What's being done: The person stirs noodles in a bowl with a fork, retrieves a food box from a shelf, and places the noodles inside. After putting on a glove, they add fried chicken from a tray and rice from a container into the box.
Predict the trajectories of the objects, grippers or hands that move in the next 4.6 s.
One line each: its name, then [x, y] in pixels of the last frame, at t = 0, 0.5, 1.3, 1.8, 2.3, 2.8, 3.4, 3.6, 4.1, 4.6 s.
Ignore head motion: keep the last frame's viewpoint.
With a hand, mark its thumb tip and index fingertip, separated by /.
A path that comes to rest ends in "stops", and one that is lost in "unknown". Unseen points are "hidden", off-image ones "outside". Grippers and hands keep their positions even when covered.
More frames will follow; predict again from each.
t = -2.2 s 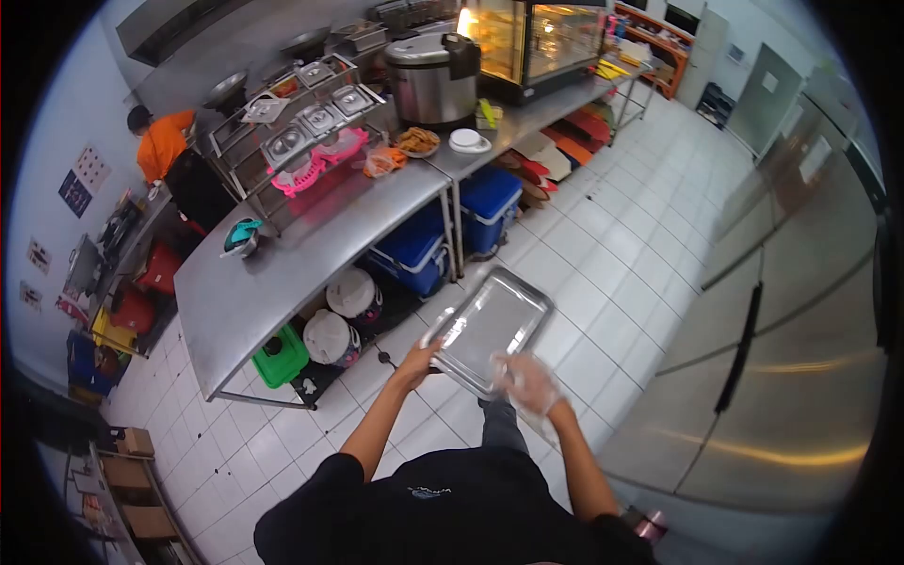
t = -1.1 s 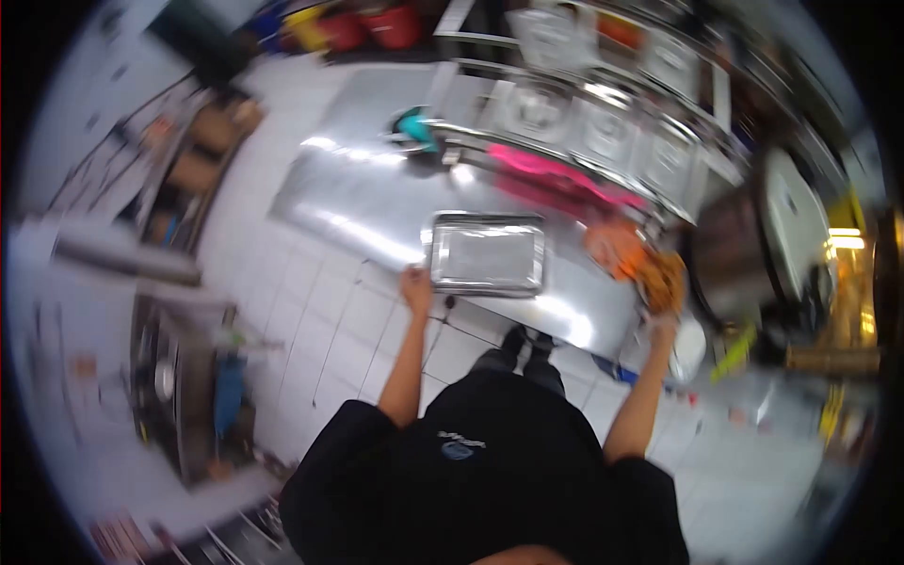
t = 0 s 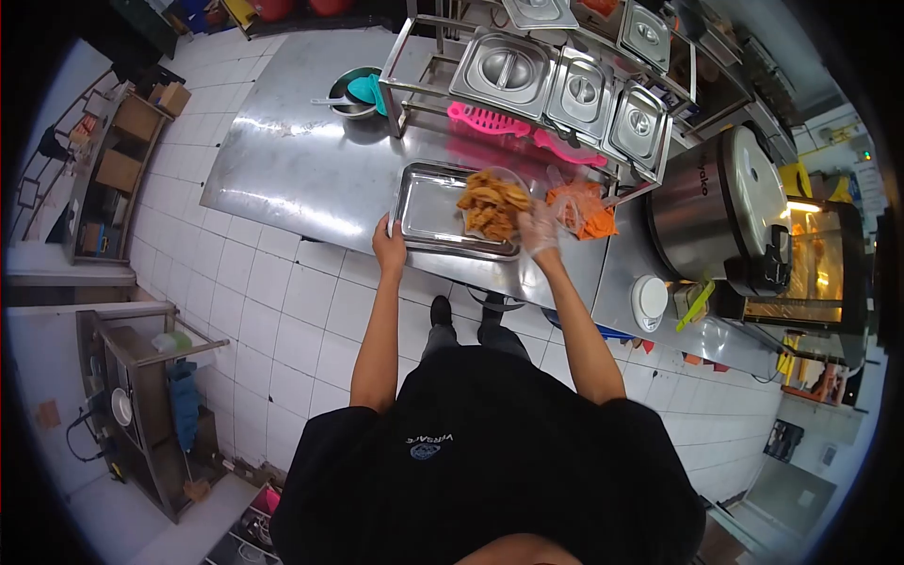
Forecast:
shallow steel tray: [455, 210] [441, 203] [385, 192] [402, 192] stops
clear round plastic plate: [496, 203] [456, 178] [628, 296] [662, 301] [669, 305] [658, 300] [651, 294] stops
pile of large fried chicken pieces: [493, 203] [423, 190] [377, 193] [391, 192] stops
sliding glass warmer door: [802, 328] [802, 328] [802, 328] [802, 328] [802, 328] [802, 328] [802, 328] [802, 328] [801, 327] [828, 361]
left hand: [397, 222]/[390, 214] [380, 199]/[375, 193] [333, 204]/[318, 208] [642, 292]/[631, 272] [628, 337]/[622, 332] [611, 398]/[606, 392] [688, 380]/[682, 374] [784, 351]/[783, 345] [800, 339]/[795, 334] [812, 362]/[812, 354]
right hand: [526, 215]/[531, 200] [467, 195]/[480, 166] [624, 316]/[623, 315] [659, 318]/[660, 314] [662, 350]/[663, 332] [655, 347]/[657, 337] [802, 367]/[802, 368] [820, 355]/[822, 356] [823, 363]/[823, 363] [816, 385]/[821, 381]

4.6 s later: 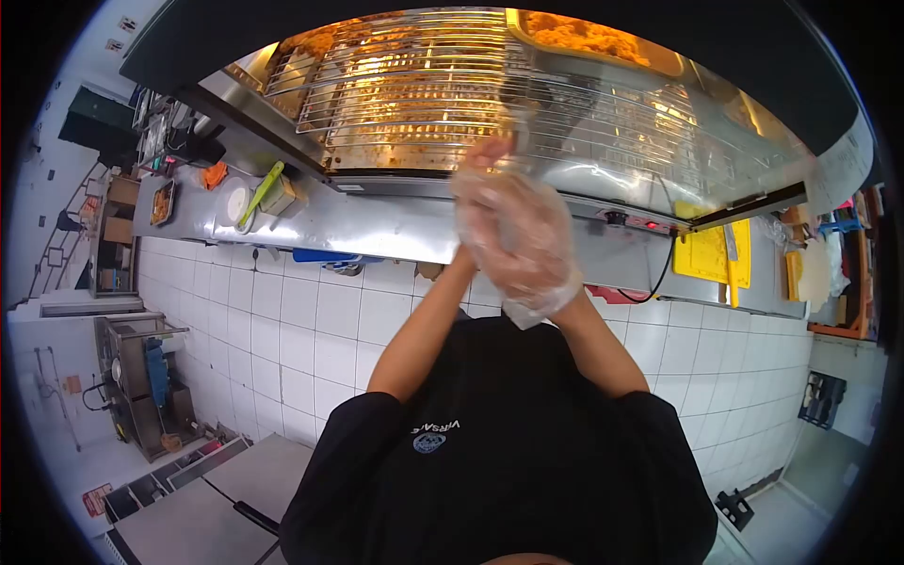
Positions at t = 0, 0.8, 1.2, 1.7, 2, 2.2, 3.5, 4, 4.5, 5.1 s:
deep steel pan of fried chicken bites: [596, 42] [547, 41] [471, 46] [427, 105] [432, 227] [395, 264] [393, 238] stops
handful of fried chicken bites: hidden hidden hidden hidden hidden hidden [354, 229] [358, 222] [284, 219] [226, 207]
sliding glass warmer door: [636, 130] [497, 104] [497, 104] [497, 104] [497, 104] [497, 104] [497, 104] [497, 104] [497, 104] hidden
left hand: [482, 158]/[501, 140] [375, 224]/[383, 219] [333, 180]/[344, 178] [333, 205]/[341, 204] [281, 204]/[298, 196] [296, 239]/[309, 231] [297, 244]/[301, 234] [293, 291]/[300, 289] [310, 331]/[316, 332] [315, 362]/[322, 361]
right hand: [474, 217]/[470, 185] [396, 31]/[426, 18] [386, 81]/[415, 54] [334, 136]/[352, 122] [373, 328]/[375, 307] [426, 305]/[443, 288] [352, 236]/[348, 227] [353, 220]/[356, 212] [278, 208]/[278, 208] [221, 212]/[221, 201]

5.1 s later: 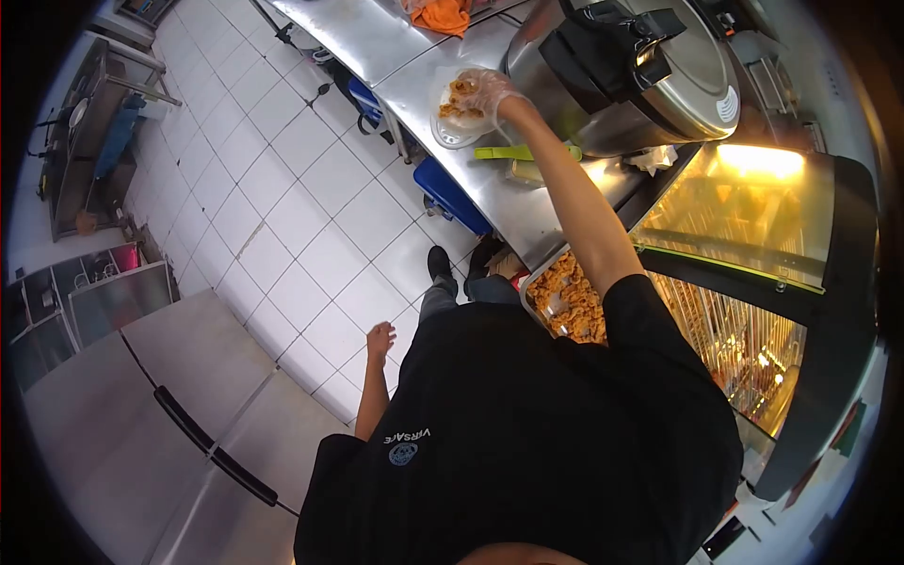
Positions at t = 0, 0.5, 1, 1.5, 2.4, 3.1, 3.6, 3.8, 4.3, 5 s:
left hand: [387, 323]/[389, 323] [381, 295]/[383, 292] [391, 316]/[394, 315] [387, 301]/[388, 299] [387, 303]/[390, 301] stops
right hand: [458, 102]/[461, 83] [475, 99]/[481, 81] [482, 83]/[489, 75] [485, 83]/[485, 65] [483, 97]/[489, 81] [484, 91]/[482, 85] [489, 82]/[488, 79] [489, 82]/[489, 79] [455, 97]/[451, 83] [560, 275]/[577, 273]

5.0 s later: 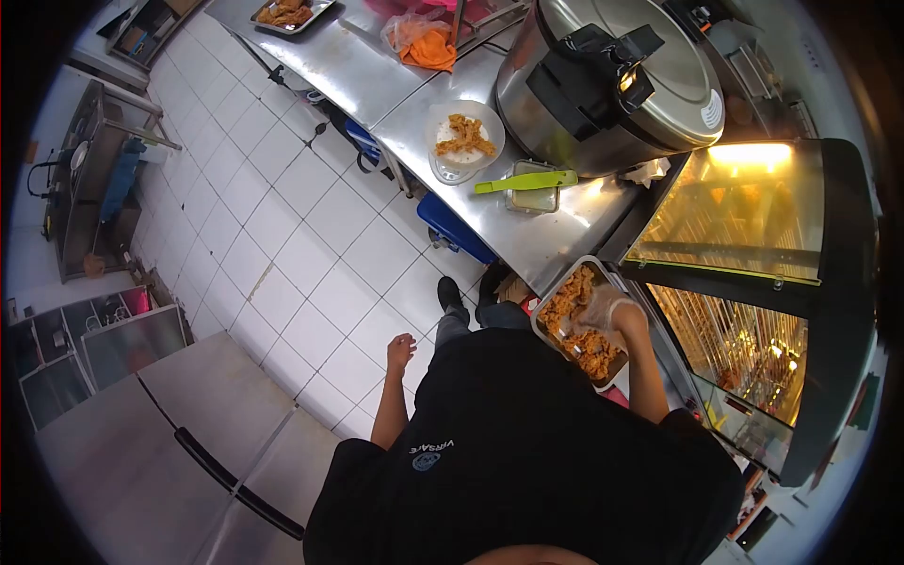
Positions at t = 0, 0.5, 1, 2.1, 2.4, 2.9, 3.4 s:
clear round plastic plate: [465, 136] [466, 136] [468, 137] [705, 501] [721, 497] [723, 488] [686, 474]
handful of fried chicken bites: [465, 137] [471, 137] [494, 137] [709, 509] [725, 500] [727, 485] [731, 491]
left hand: [408, 336]/[410, 335] [496, 305]/[494, 295] [533, 315]/[533, 311] [543, 364]/[528, 364] [586, 403]/[564, 403] [598, 431]/[579, 431] [551, 474]/[537, 471]
right hand: [567, 300]/[583, 295] [499, 137]/[503, 135] [499, 168]/[504, 161] [696, 507]/[694, 503] [716, 497]/[712, 498] [720, 482]/[718, 490] [685, 484]/[684, 481]

